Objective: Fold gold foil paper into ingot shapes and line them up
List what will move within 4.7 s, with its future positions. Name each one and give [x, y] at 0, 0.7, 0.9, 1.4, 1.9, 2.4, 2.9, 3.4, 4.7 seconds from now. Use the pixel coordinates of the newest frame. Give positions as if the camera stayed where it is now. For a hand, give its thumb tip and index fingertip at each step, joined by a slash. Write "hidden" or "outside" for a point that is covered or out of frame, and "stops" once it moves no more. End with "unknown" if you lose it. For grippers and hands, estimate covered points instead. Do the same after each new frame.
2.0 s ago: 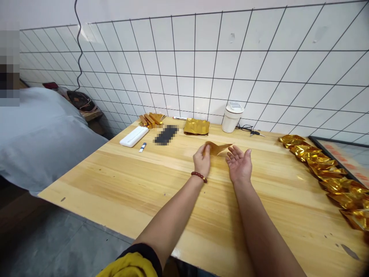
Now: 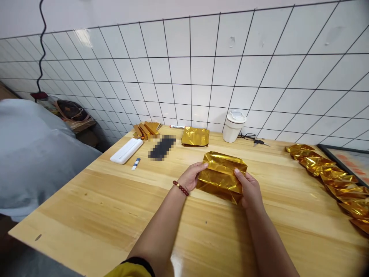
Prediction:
gold foil sheet with beige paper back: [221, 177] [218, 188] [218, 189] [218, 188] [218, 184] [219, 178] [219, 178] [219, 175] [218, 179]

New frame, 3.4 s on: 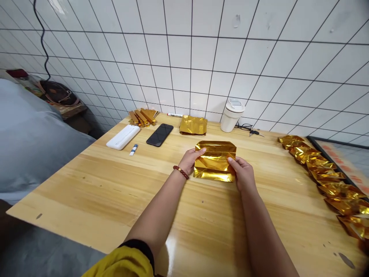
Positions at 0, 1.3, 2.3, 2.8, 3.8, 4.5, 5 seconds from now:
gold foil sheet with beige paper back: [215, 161] [215, 165] [218, 157] [215, 156] [213, 150] [213, 150] [217, 155]
left hand: [208, 149]/[208, 149] [205, 152]/[209, 151] [212, 157]/[210, 151] [207, 156]/[205, 151] [203, 153]/[201, 150] [207, 160]/[203, 150] [206, 159]/[205, 149]

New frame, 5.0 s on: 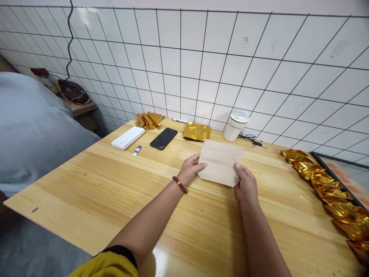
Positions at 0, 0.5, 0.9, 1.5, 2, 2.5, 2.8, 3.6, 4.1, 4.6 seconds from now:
gold foil sheet with beige paper back: [220, 162] [216, 167] [215, 179] [211, 161] [217, 165] [219, 168] [218, 171] [213, 167] [213, 158] [218, 175]
left hand: [209, 165]/[208, 155] [203, 156]/[206, 162] [205, 158]/[204, 162] [197, 152]/[197, 151] [205, 164]/[200, 153] [209, 163]/[208, 160] [206, 159]/[209, 161] [203, 157]/[203, 153] [200, 155]/[200, 152] [205, 159]/[209, 162]
right hand: [235, 165]/[236, 165] [234, 166]/[233, 164] [229, 168]/[229, 168] [232, 167]/[229, 165] [233, 166]/[235, 162] [238, 165]/[240, 162] [238, 165]/[238, 162] [236, 164]/[229, 160] [228, 167]/[225, 161] [234, 165]/[233, 163]

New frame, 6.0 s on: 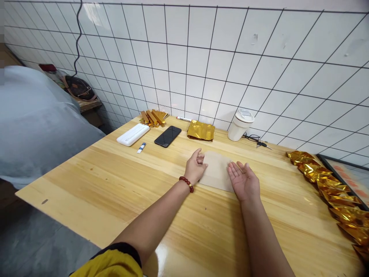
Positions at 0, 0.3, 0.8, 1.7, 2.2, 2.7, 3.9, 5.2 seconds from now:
gold foil sheet with beige paper back: [216, 171] [224, 174] stops
left hand: [208, 166]/[202, 149] [206, 166]/[204, 152] [214, 175]/[219, 168] [213, 175]/[218, 171] [221, 161]/[221, 151] [223, 159]/[224, 159] [232, 177]/[227, 164] [246, 177]/[238, 163]
right hand: [245, 162]/[239, 163] [247, 162]/[241, 162] [238, 163]/[228, 161] [243, 165]/[239, 165] [251, 164]/[241, 161] [249, 165]/[239, 161] [254, 168]/[246, 164] [253, 167]/[243, 161]

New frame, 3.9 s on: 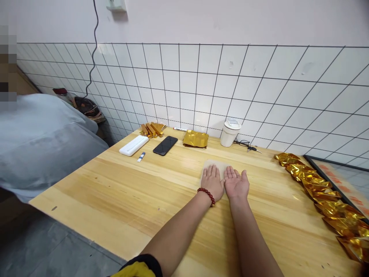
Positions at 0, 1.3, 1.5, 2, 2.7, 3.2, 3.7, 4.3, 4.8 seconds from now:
left hand: [224, 179]/[220, 168] [236, 178]/[230, 166] [229, 180]/[222, 167] [219, 181]/[215, 168] [221, 180]/[212, 166] unknown
right hand: [244, 170]/[237, 167] [243, 170]/[234, 164] [244, 170]/[235, 165] [241, 168]/[235, 166] [236, 167]/[229, 165] [247, 169]/[241, 165] [247, 167]/[236, 163] [241, 167]/[231, 164] [245, 169]/[239, 165]

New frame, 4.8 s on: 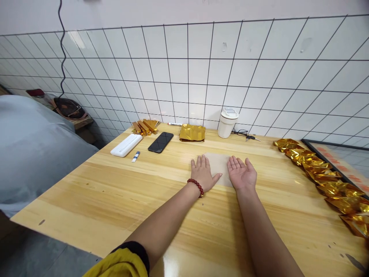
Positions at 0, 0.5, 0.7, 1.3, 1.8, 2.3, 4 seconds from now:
left hand: [222, 173]/[207, 158] [222, 174]/[219, 160] [222, 175]/[222, 164] [214, 165]/[215, 157] [188, 140]/[190, 131] [186, 132]/[190, 129] [223, 178]/[218, 163]
right hand: [245, 159]/[239, 156] [236, 159]/[232, 156] stops

